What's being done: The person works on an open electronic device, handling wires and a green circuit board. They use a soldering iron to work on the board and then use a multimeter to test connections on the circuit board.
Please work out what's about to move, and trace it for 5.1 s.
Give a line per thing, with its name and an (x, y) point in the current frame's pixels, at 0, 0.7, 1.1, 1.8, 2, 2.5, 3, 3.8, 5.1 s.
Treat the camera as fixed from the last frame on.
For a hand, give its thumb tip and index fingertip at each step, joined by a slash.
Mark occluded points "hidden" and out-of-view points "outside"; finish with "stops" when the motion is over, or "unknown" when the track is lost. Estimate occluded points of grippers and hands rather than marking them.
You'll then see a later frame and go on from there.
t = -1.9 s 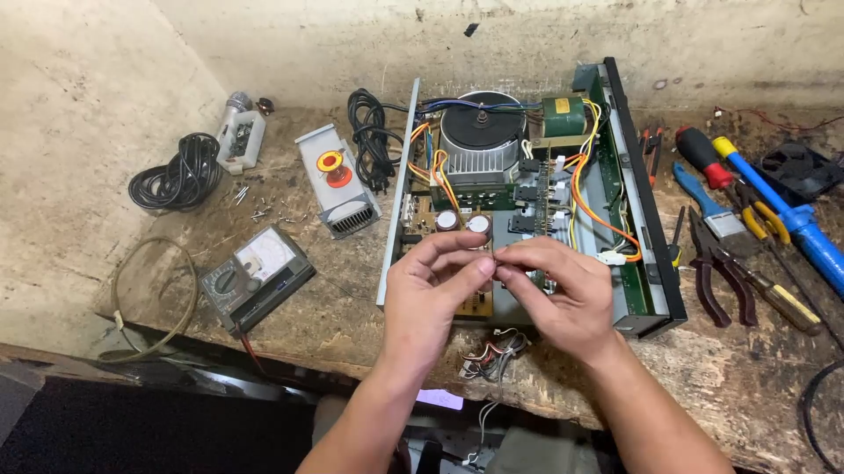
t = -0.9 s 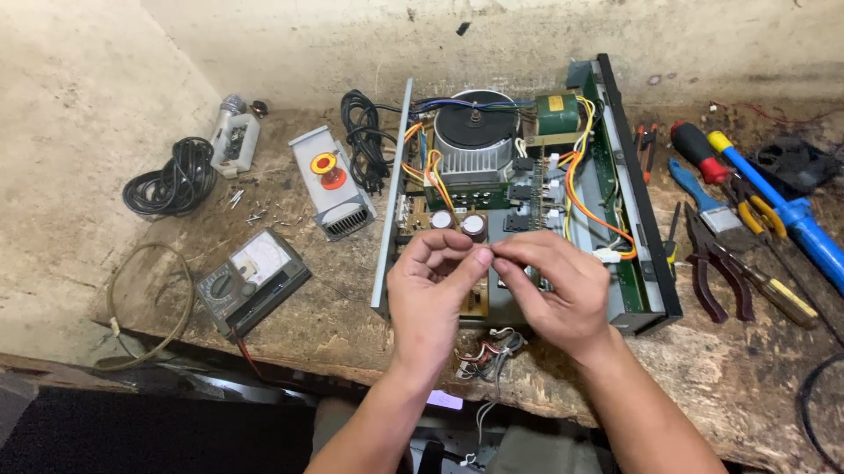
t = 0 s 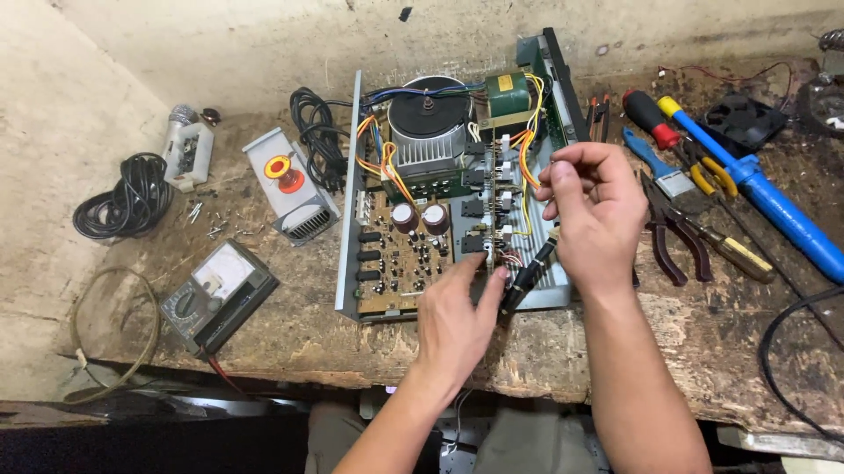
green and brown circuit board: (493, 211) (502, 211) (517, 216) (504, 207) (508, 205) (509, 202) (508, 200) (507, 202) (495, 216)
black-sleeved wire harness: (526, 279) (489, 317) (519, 327) (505, 306) (510, 304) (511, 300) (510, 298) (510, 301) (489, 331)
left hand: (498, 270)/(486, 263) (453, 258)/(459, 249) (467, 279)/(478, 271) (500, 266)/(498, 249) (512, 259)/(510, 251) (508, 256)/(509, 252) (507, 259)/(506, 253) (509, 255)/(507, 251) (462, 268)/(461, 254)
right hand: (566, 162)/(560, 160) (521, 272)/(510, 268) (530, 262)/(523, 259) (524, 251)/(518, 243) (527, 252)/(521, 246) (533, 254)/(529, 242) (530, 258)/(523, 250) (530, 252)/(525, 251) (488, 266)/(497, 262)

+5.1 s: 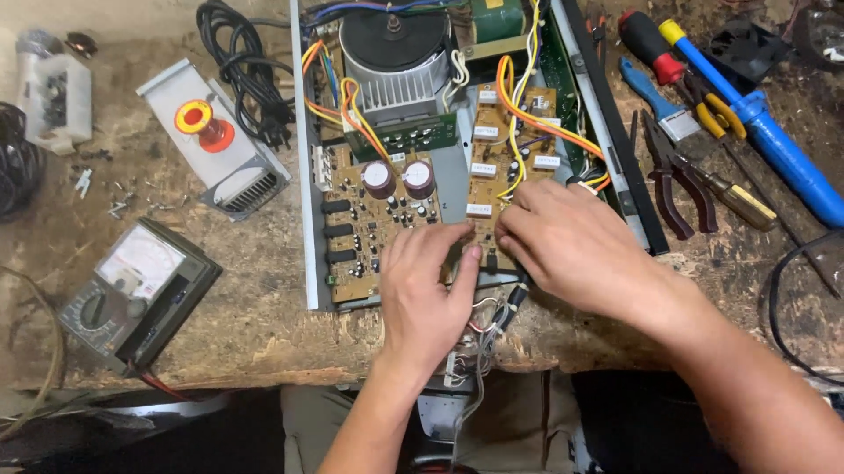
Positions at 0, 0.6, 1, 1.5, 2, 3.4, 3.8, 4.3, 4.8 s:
left hand: (476, 249)/(468, 228) (469, 262)/(465, 241) (469, 258)/(467, 242) (475, 262)/(475, 245) (486, 269)/(484, 234) (490, 268)/(489, 241) (491, 266)/(496, 241) (493, 269)/(501, 236) (497, 270)/(496, 242)
right hand: (501, 240)/(510, 234) (503, 237)/(507, 232) (504, 238)/(506, 232) (499, 235)/(502, 229) (524, 238)/(517, 224) (537, 266)/(523, 238) stops

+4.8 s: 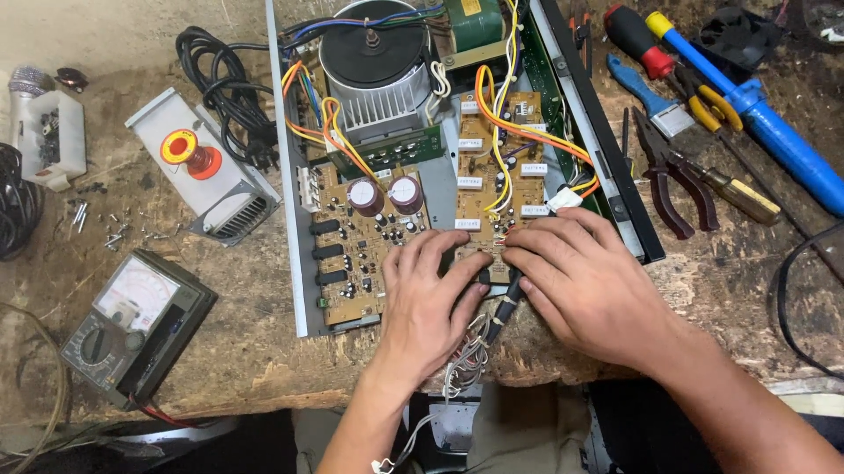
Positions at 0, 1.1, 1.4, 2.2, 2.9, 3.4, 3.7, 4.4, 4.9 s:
green and brown circuit board: (500, 187) (498, 189) (496, 188) (497, 188) (497, 189) (497, 187) (498, 188) (582, 142) (586, 130)
black-sleeved wire harness: (501, 319) (497, 320) (497, 319) (499, 321) (501, 322) (492, 332) (499, 332) (839, 219) (796, 228)
left hand: (486, 285)/(484, 257) (483, 284)/(476, 251) (481, 283)/(479, 258) (482, 284)/(482, 260) (485, 288)/(479, 254) (466, 278)/(464, 242) (466, 280)/(458, 257) (645, 261)/(621, 176) (646, 211)/(633, 168)
right hand: (521, 281)/(507, 255) (517, 304)/(498, 257) (519, 289)/(498, 259) (517, 284)/(502, 257) (512, 281)/(496, 257) (504, 287)/(493, 266) (492, 284)/(493, 256) (681, 154)/(657, 136) (680, 183)/(662, 151)

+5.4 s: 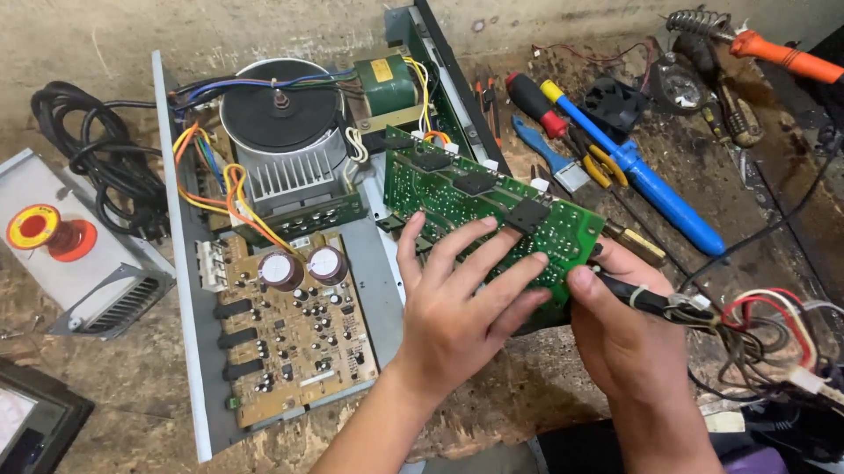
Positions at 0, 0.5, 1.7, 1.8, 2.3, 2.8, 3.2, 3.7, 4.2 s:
green and brown circuit board: (491, 209) (489, 213) (486, 216) (487, 215) (487, 213) (486, 216) (472, 229) (452, 278) (417, 238)
black-sleeved wire harness: (673, 308) (667, 309) (668, 307) (669, 306) (668, 313) (681, 299) (676, 334) (577, 327) (539, 281)
left hand: (547, 289)/(539, 264) (545, 286)/(547, 253) (544, 286)/(535, 264) (541, 286)/(537, 263) (531, 279)/(543, 255) (558, 339)/(532, 244) (539, 332)/(516, 265) (502, 347)/(479, 283) (471, 324)/(461, 253)
right hand: (572, 272)/(556, 229) (568, 276)/(554, 233) (568, 273)/(552, 235) (570, 273)/(556, 236) (567, 275)/(548, 232) (577, 262)/(563, 230) (561, 290)/(550, 249) (487, 319)/(490, 271) (600, 284)/(506, 227)

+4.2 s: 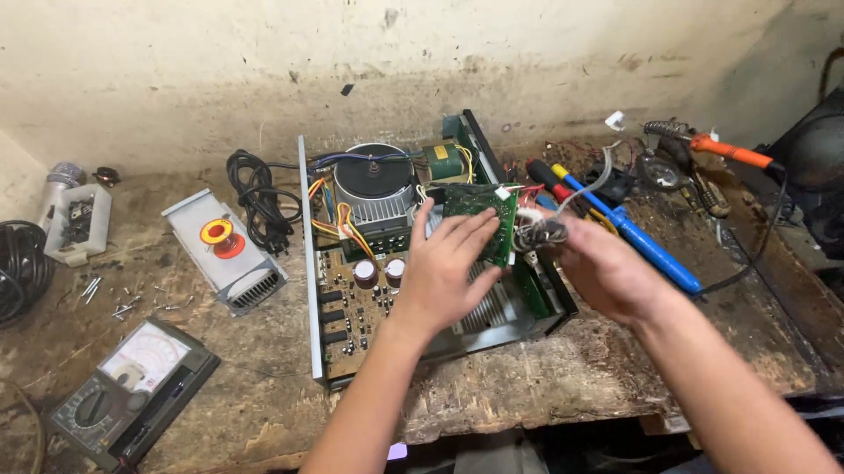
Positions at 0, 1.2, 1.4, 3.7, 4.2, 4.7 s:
green and brown circuit board: (475, 221) (466, 259) stops
black-sleeved wire harness: (541, 233) (463, 372) (463, 372) (467, 334) stops
orange solder spool with yellow label: (222, 237) (222, 237) (222, 237) (510, 387) (509, 426) (517, 458)
orange-handled soldering iron: (719, 147) (719, 147) (719, 147) (614, 427) (601, 427) (644, 414)
left hand: (504, 271)/(500, 221) (458, 331)/(475, 313) (459, 336)/(474, 316) (508, 377)/(480, 338) (497, 408)/(506, 385) (513, 404)/(509, 421)
right hand: (567, 224)/(524, 210) (497, 335)/(498, 343) (494, 334)/(493, 340) (553, 393)/(568, 384) (552, 389)/(567, 392) (572, 377)/(593, 382)

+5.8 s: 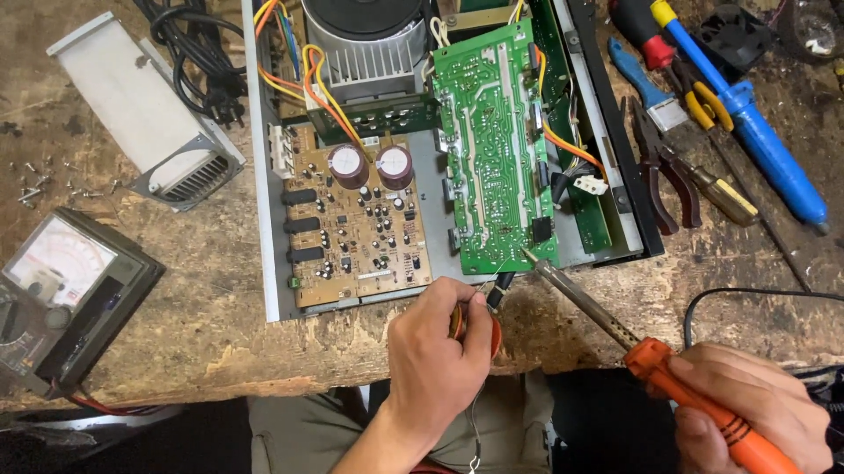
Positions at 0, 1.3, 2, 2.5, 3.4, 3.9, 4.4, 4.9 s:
orange solder spool with yellow label: (475, 329) (469, 322) (470, 321) (471, 319) (132, 322) (193, 271) (191, 274) (197, 269)
orange-handled soldering iron: (673, 379) (681, 380) (659, 373) (659, 372) (752, 270) (798, 221) (782, 216) (797, 215)
left hand: (480, 298)/(473, 309) (473, 295)/(467, 300) (475, 294)/(469, 302) (475, 291)/(469, 299) (127, 290)/(113, 293) (201, 250)/(191, 254) (187, 254)/(183, 259) (196, 247)/(199, 254)
right hand: (691, 397)/(682, 359) (703, 398)/(693, 362) (673, 391)/(664, 349) (672, 390)/(661, 347) unknown

